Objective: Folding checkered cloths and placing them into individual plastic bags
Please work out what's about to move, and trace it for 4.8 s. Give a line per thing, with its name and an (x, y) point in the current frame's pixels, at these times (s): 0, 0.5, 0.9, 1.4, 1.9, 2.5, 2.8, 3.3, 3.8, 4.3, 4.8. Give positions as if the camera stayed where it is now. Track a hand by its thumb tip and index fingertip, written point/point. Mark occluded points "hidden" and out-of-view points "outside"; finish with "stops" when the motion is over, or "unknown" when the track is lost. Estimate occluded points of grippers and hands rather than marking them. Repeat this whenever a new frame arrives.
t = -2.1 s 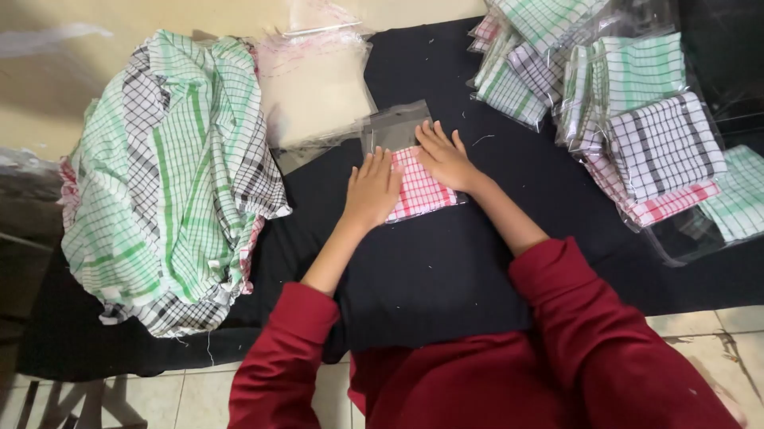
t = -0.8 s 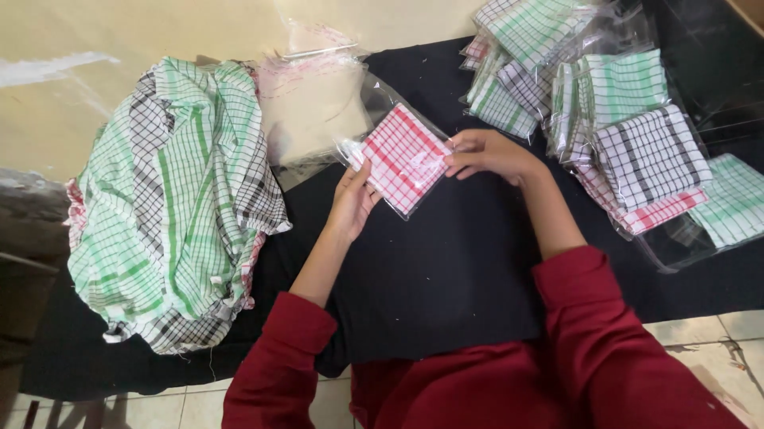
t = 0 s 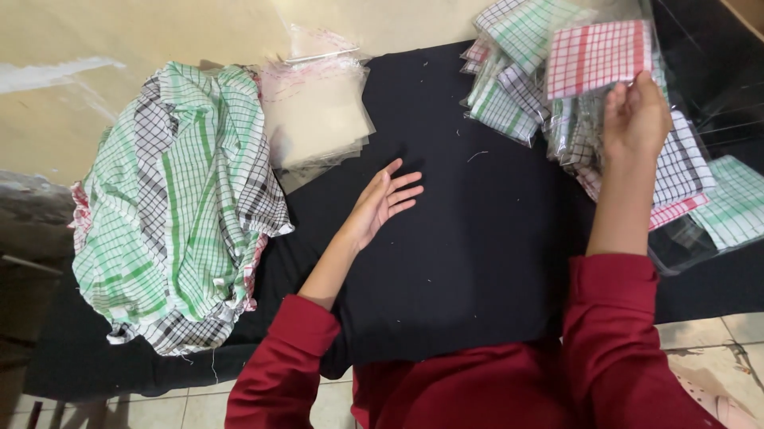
green and white checkered cloth: (205, 188) (205, 188) (205, 188) (205, 188) (195, 173) (231, 167) (291, 176) (347, 183) (416, 209) (429, 208) (443, 211)
left hand: (385, 173)/(403, 160) (393, 177)/(407, 161) (385, 170)/(393, 159) (182, 199)/(190, 194) (194, 192)/(176, 188) (277, 162)/(279, 155) (379, 178)/(382, 178) (407, 238)/(388, 223) (501, 290)/(518, 256) (517, 331)/(560, 299) (604, 342)/(615, 313)
right hand: (639, 71)/(638, 75) (588, 91)/(600, 73) (574, 93)/(582, 83) (493, 123)/(491, 110) (460, 142)/(458, 134) (446, 150)/(444, 146) (416, 159)/(409, 158) (418, 155)/(428, 129) (472, 114)/(470, 93) (475, 103)/(470, 83) (486, 101)/(466, 76)

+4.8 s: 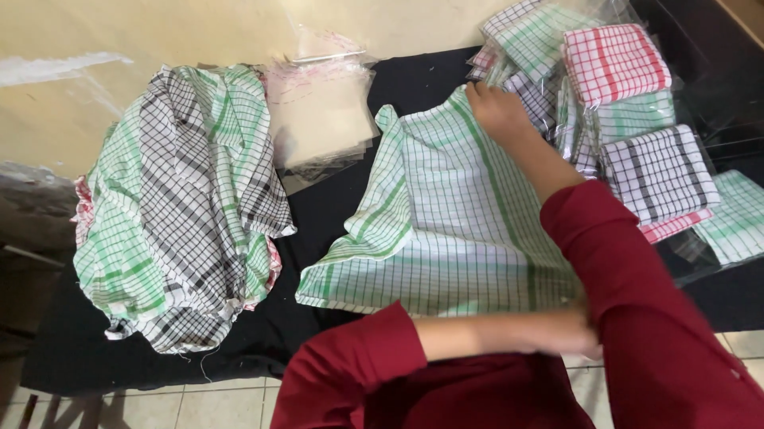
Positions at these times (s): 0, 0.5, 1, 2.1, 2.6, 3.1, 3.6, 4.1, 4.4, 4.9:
green and white checkered cloth: (444, 217) (452, 224) (435, 217) (428, 215) (423, 210) (431, 209) (425, 205) (416, 212) stops
left hand: (602, 354)/(614, 325) (441, 191)/(442, 181) (296, 149)/(285, 131) (294, 135)/(295, 137) (268, 119)/(269, 131) (368, 176)/(317, 144) (309, 291)/(300, 284) (294, 329)/(281, 326) (288, 329)/(277, 344) (431, 297)/(414, 254)
right hand: (490, 108)/(471, 83) (447, 140)/(447, 126) (440, 147)/(443, 132) (509, 111)/(499, 89) (506, 85)/(509, 80) (466, 147)/(462, 135) (549, 311)/(543, 304) (586, 318)/(569, 316) (604, 316)/(582, 313) (436, 299)/(427, 250)

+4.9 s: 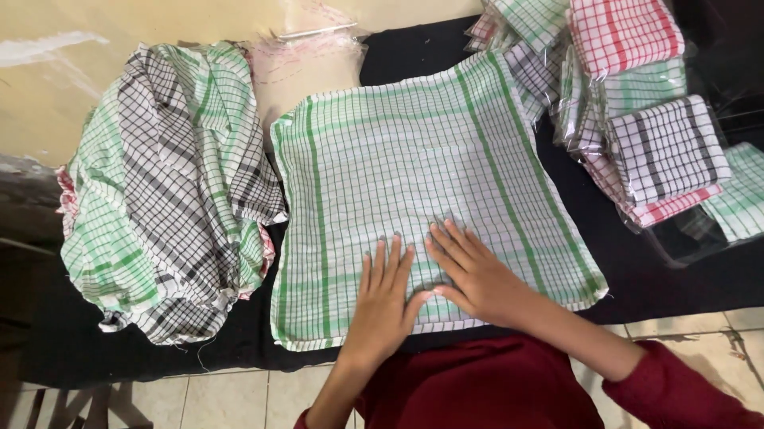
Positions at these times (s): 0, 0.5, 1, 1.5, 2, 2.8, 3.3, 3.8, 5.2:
green and white checkered cloth: (418, 203) (416, 200) (419, 200) (420, 203) (420, 201) (416, 206) (419, 204) (418, 204) (423, 254)
left hand: (429, 291)/(411, 245) (323, 281)/(297, 255) (409, 242)/(392, 204) (357, 225)/(338, 194) (357, 175)/(339, 151) (336, 135)/(324, 111) (294, 130)/(287, 119) (301, 121)/(292, 110) (277, 342)/(284, 337)
right hand: (435, 291)/(425, 241) (522, 246)/(535, 204) (446, 235)/(446, 192) (484, 195)/(494, 167) (471, 159)/(476, 131) (432, 116)/(426, 91) (497, 67)/(484, 38) (492, 65)/(485, 60) (601, 306)/(582, 296)

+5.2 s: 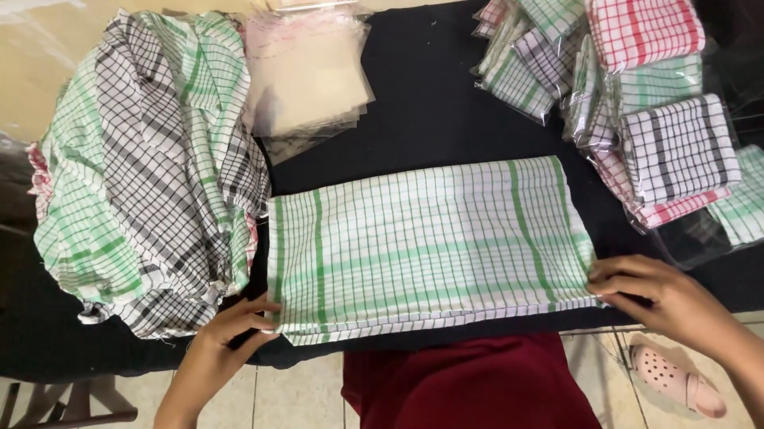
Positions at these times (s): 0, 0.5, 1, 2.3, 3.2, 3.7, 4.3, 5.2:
left hand: (273, 337)/(281, 332) (314, 294)/(311, 270) (436, 239)/(419, 193) (533, 220)/(526, 176) unknown
right hand: (605, 305)/(586, 295) (590, 238)/(566, 243) (437, 234)/(437, 190) (548, 165)/(552, 143) (561, 158)/(549, 146) (534, 194)/(547, 157) (517, 263)/(526, 219) (534, 177)/(520, 162)

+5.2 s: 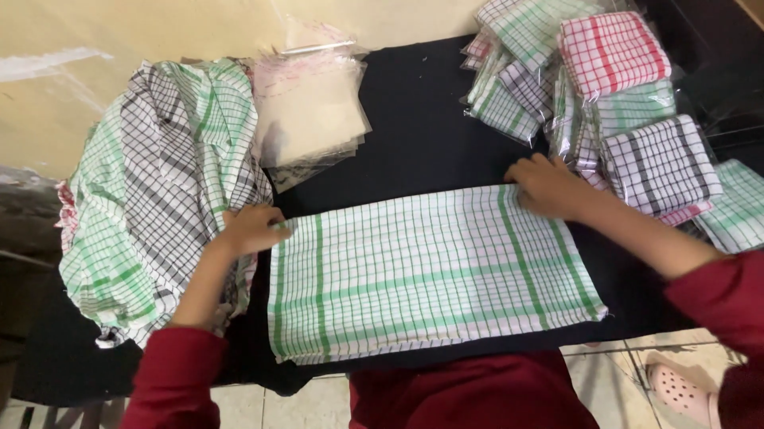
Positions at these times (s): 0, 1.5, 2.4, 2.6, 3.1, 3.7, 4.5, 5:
green and white checkered cloth: (426, 272) (417, 272) (425, 272) (422, 272) (423, 272) (423, 269) (409, 232) (420, 219)
left hand: (292, 232)/(284, 228) (264, 322)/(273, 311) (412, 278)/(400, 231) (355, 275)/(336, 234) (310, 268)/(300, 238) (288, 270)/(274, 252) (327, 320)/(330, 342) (308, 301)/(345, 309)
right hand: (524, 195)/(510, 181) (584, 301)/(567, 291) (462, 277)/(460, 234) (504, 265)/(510, 224) (527, 262)/(529, 220) (556, 231)/(552, 230) (467, 117)/(458, 88) (348, 280)/(332, 256)

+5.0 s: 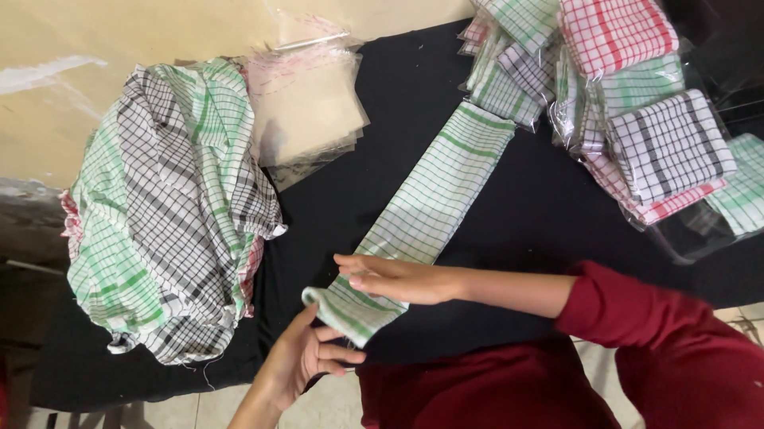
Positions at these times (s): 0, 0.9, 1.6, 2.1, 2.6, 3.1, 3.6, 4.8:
green and white checkered cloth: (424, 214) (432, 205) (434, 198) (436, 203) (436, 205) (430, 216) (431, 206) (439, 193)
left hand: (315, 303)/(352, 308) (356, 260)/(359, 245) (365, 261)/(356, 237) (400, 288)/(385, 241) (380, 273)/(367, 234) (366, 275)/(374, 282) (372, 245)/(404, 262) (421, 224)/(416, 190)
right hand: (352, 281)/(336, 257) (389, 263)/(365, 231) (401, 252)/(389, 220) (417, 300)/(403, 267) (424, 287)/(421, 271) (409, 340)/(377, 273) (433, 274)/(417, 251) (443, 243)/(432, 198)

